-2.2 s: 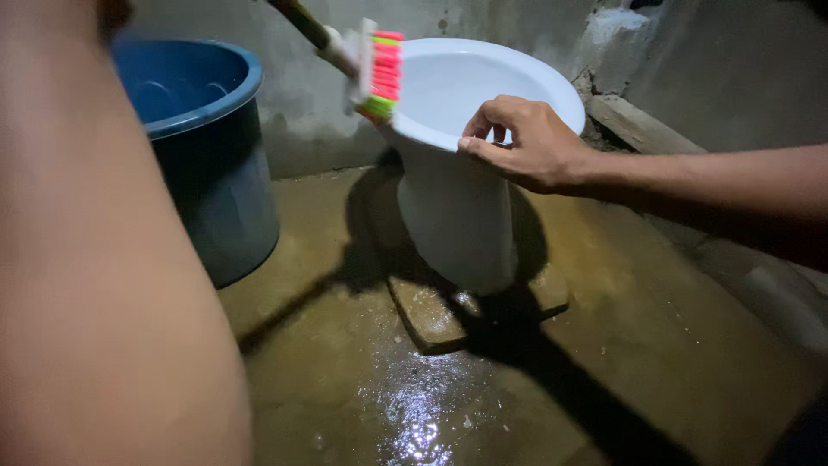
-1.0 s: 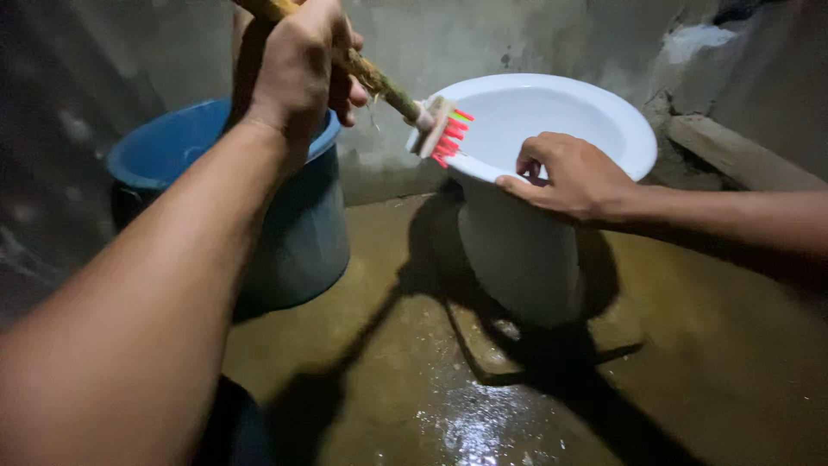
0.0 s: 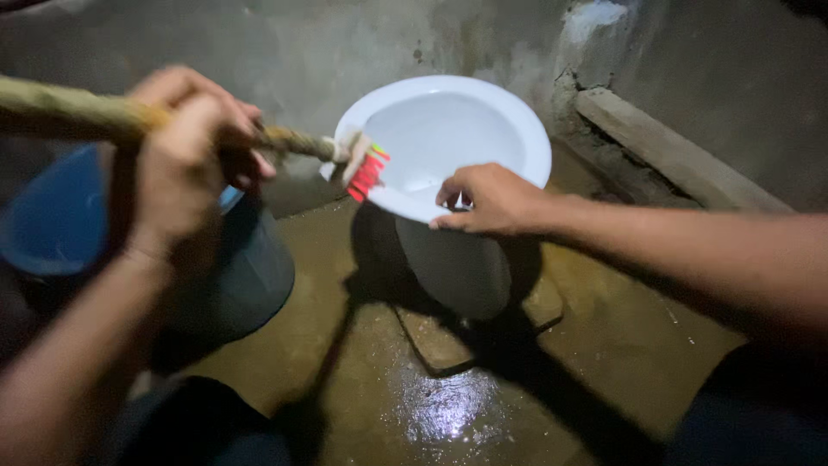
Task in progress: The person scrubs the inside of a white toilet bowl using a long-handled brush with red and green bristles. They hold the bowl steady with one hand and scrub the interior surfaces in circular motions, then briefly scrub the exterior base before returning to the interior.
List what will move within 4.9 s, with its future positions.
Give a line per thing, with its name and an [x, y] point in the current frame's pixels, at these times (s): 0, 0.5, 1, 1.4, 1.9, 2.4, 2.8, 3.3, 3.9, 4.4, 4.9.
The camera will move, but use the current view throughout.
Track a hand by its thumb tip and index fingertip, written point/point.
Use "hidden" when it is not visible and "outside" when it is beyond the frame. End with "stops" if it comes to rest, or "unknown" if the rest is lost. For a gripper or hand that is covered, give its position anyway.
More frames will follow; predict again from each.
long wooden-handled brush with red and green bristles: [265, 135] outside outside outside [269, 4] outside outside outside outside outside outside
left hand: [224, 112]/[252, 127] outside/[293, 6] outside outside/[347, 5] outside/[370, 9] outside outside outside outside outside outside
right hand: [436, 228]/[446, 204] [453, 199]/[474, 171] [469, 227]/[483, 209] [498, 255]/[483, 209] [513, 287]/[474, 223] [504, 280]/[464, 226] [496, 267]/[459, 218] [507, 263]/[464, 220] [513, 254]/[465, 216] [508, 253]/[466, 215] [513, 266]/[464, 208]

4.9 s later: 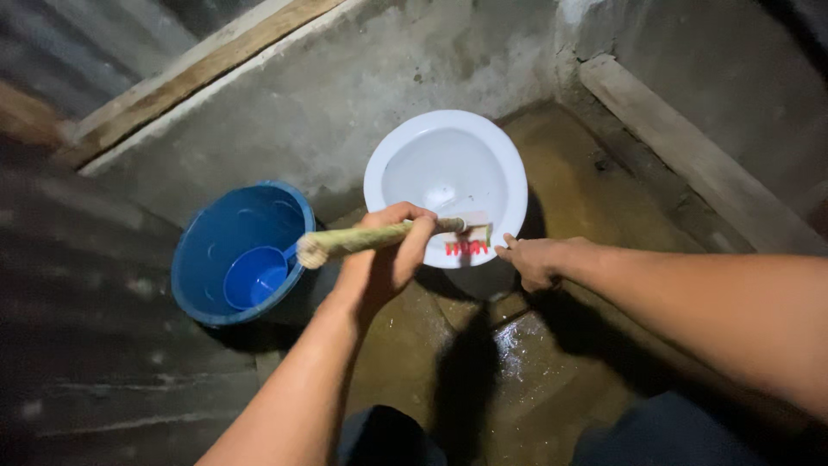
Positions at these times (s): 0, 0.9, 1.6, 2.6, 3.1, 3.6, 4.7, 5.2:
long wooden-handled brush with red and green bristles: [393, 233] [410, 234] [396, 236] [386, 243] [364, 239] [388, 242] [372, 207] [365, 200]
left hand: [430, 222]/[433, 224] [429, 222]/[430, 223] [416, 222]/[422, 222] [403, 230]/[410, 233] [391, 228]/[397, 233] [408, 227]/[416, 227] [393, 196]/[402, 201] [394, 196]/[402, 199]
right hand: [537, 285]/[499, 244] [523, 279]/[514, 254] [538, 265]/[538, 246] [509, 257]/[514, 232] [518, 248]/[523, 221] [529, 258]/[513, 222] [532, 244]/[522, 221] [544, 234]/[524, 217]

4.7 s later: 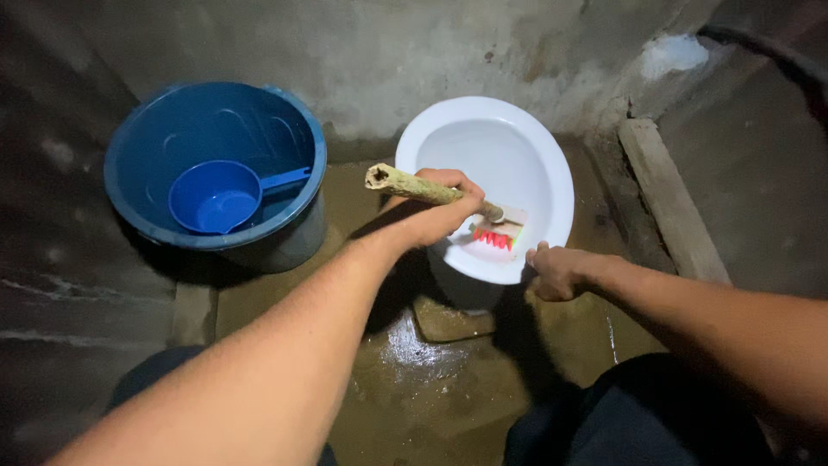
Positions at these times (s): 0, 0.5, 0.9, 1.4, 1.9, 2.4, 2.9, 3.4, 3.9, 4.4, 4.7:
long wooden-handled brush with red and green bristles: [446, 195] [442, 184] [449, 201] [468, 202] [471, 207] [463, 202] [468, 204] [496, 206] [512, 216] [505, 221] [490, 226]
left hand: [480, 196]/[478, 203] [479, 196]/[479, 201] [487, 203]/[487, 210] [500, 204]/[500, 209] [499, 208]/[499, 208] [495, 202]/[499, 204] [500, 203]/[498, 204] [530, 203]/[523, 212] [547, 208]/[534, 212] [546, 211]/[535, 194] [533, 215]/[526, 211]
right hand: [543, 284]/[537, 256] [563, 281]/[543, 254] [561, 288]/[538, 252] [560, 291]/[540, 254] [575, 293]/[543, 254] [572, 291]/[540, 253] [564, 292]/[543, 251] [546, 272]/[542, 246] [552, 298]/[536, 258] [562, 262]/[579, 231] [548, 260]/[580, 207]

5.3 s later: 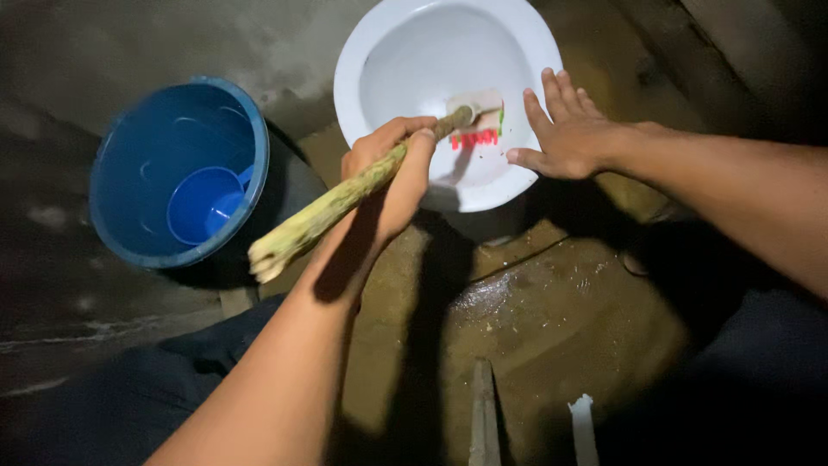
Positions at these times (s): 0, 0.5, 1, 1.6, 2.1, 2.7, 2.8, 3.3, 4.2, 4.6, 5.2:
long wooden-handled brush with red and green bristles: [388, 166] [399, 185] [383, 182] [408, 163] [395, 164] [416, 150] [410, 157] [400, 137] [434, 194] [453, 191] [453, 163]
left hand: [427, 135]/[432, 125] [438, 149]/[445, 140] [418, 153]/[423, 147] [437, 136]/[445, 132] [428, 137]/[437, 132] [451, 121]/[453, 119] [449, 132]/[451, 135] [440, 114]/[450, 119] [444, 174]/[442, 209] [460, 189]/[459, 174] [466, 165]/[449, 165]
right hand: [512, 156]/[532, 91] [528, 189]/[543, 101] [541, 197]/[557, 93] [542, 194]/[552, 89] [540, 194]/[553, 91] [542, 191]/[555, 88] [542, 190]/[556, 88] [541, 188]/[556, 88] [534, 180]/[550, 92] [524, 168]/[552, 92] [528, 178]/[553, 90]

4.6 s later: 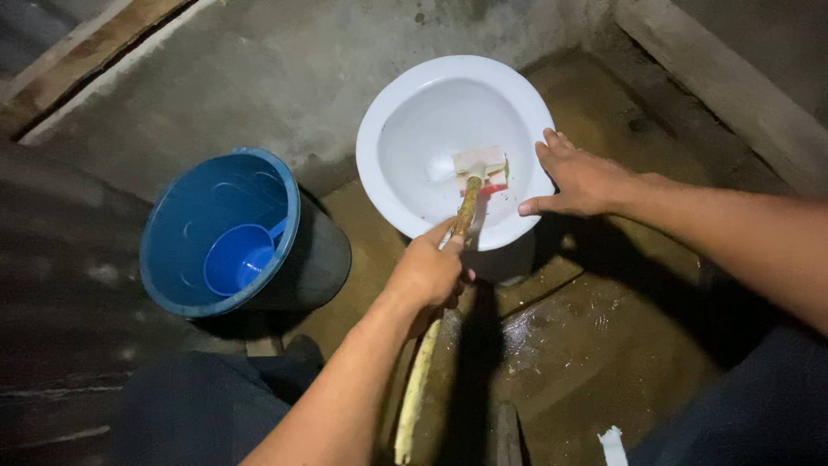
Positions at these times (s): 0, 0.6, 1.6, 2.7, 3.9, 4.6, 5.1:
long wooden-handled brush with red and green bristles: [458, 236] [458, 210] [450, 213] [451, 188] [452, 219] [452, 224] [447, 200]
left hand: [464, 234]/[463, 220] [469, 212]/[455, 212] [448, 225]/[445, 216] [443, 209]/[452, 195] [449, 247]/[449, 218] [445, 246]/[446, 225] [438, 220]/[448, 203]
right hand: [524, 211]/[544, 143] [528, 220]/[545, 141] [526, 224]/[545, 141] [528, 227]/[541, 145] [535, 226]/[546, 140] [527, 229]/[543, 145] [528, 228]/[545, 145]

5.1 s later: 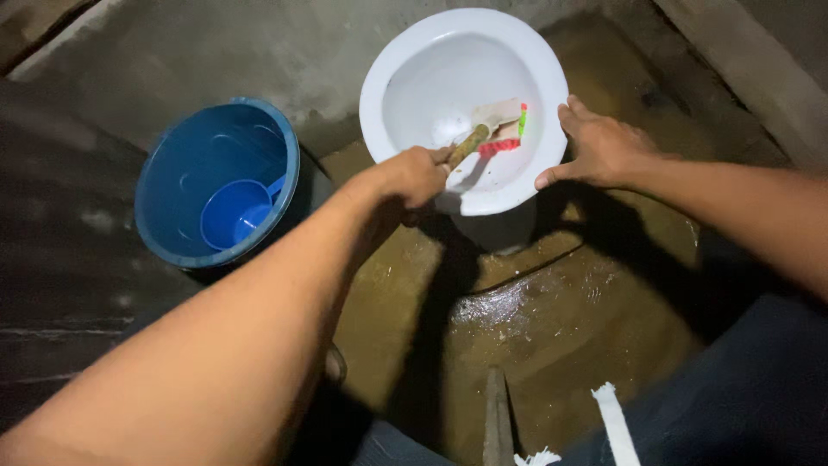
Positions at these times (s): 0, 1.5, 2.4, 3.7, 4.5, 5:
long wooden-handled brush with red and green bristles: [455, 157] [442, 182] [429, 161] [421, 176] [450, 160] [392, 201]
left hand: [445, 177]/[456, 161] [431, 193]/[437, 183] [398, 184]/[414, 186] [408, 188]/[414, 185] [431, 187]/[435, 185] [387, 229]/[391, 184]
right hand: [537, 191]/[562, 104] [544, 196]/[576, 105] [542, 189]/[560, 127] stops

